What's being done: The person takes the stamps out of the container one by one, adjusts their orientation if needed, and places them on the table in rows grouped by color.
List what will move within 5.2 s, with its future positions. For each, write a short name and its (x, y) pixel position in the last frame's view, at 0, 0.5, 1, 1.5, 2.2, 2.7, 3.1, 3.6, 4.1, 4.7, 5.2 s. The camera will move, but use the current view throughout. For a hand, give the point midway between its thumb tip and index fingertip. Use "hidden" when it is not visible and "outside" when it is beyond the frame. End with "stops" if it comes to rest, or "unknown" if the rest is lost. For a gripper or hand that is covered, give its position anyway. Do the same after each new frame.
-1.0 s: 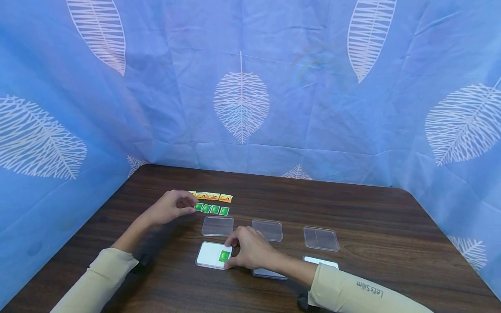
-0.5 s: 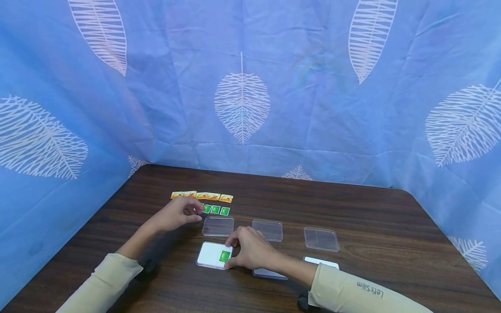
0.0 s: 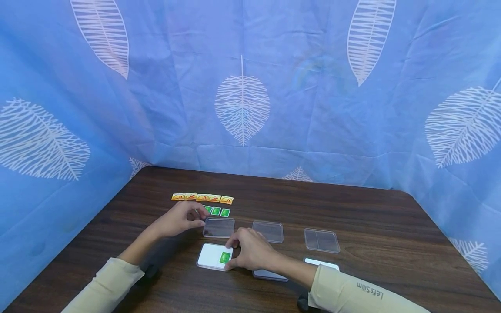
left hand: (213, 220) (218, 227) (221, 234) (225, 241) (230, 250) (230, 255) (229, 258) (229, 257) (229, 257) (229, 256) (226, 246)

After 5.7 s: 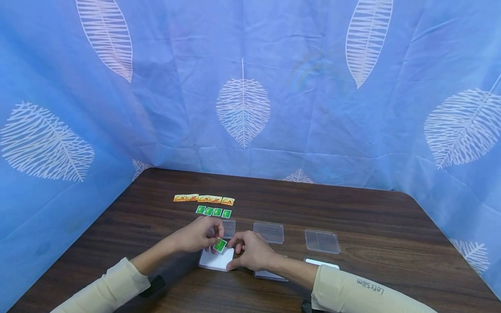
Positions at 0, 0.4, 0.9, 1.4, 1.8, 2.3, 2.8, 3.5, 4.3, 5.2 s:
green postage stamp: (220, 245) (218, 246) (218, 245) (217, 238) (213, 232) (208, 228) (207, 226) (201, 217) (197, 212) (193, 207)
left hand: (227, 241) (225, 242) (224, 240) (224, 235) (218, 232) (213, 227) (212, 225) (205, 217) (201, 211) (197, 207)

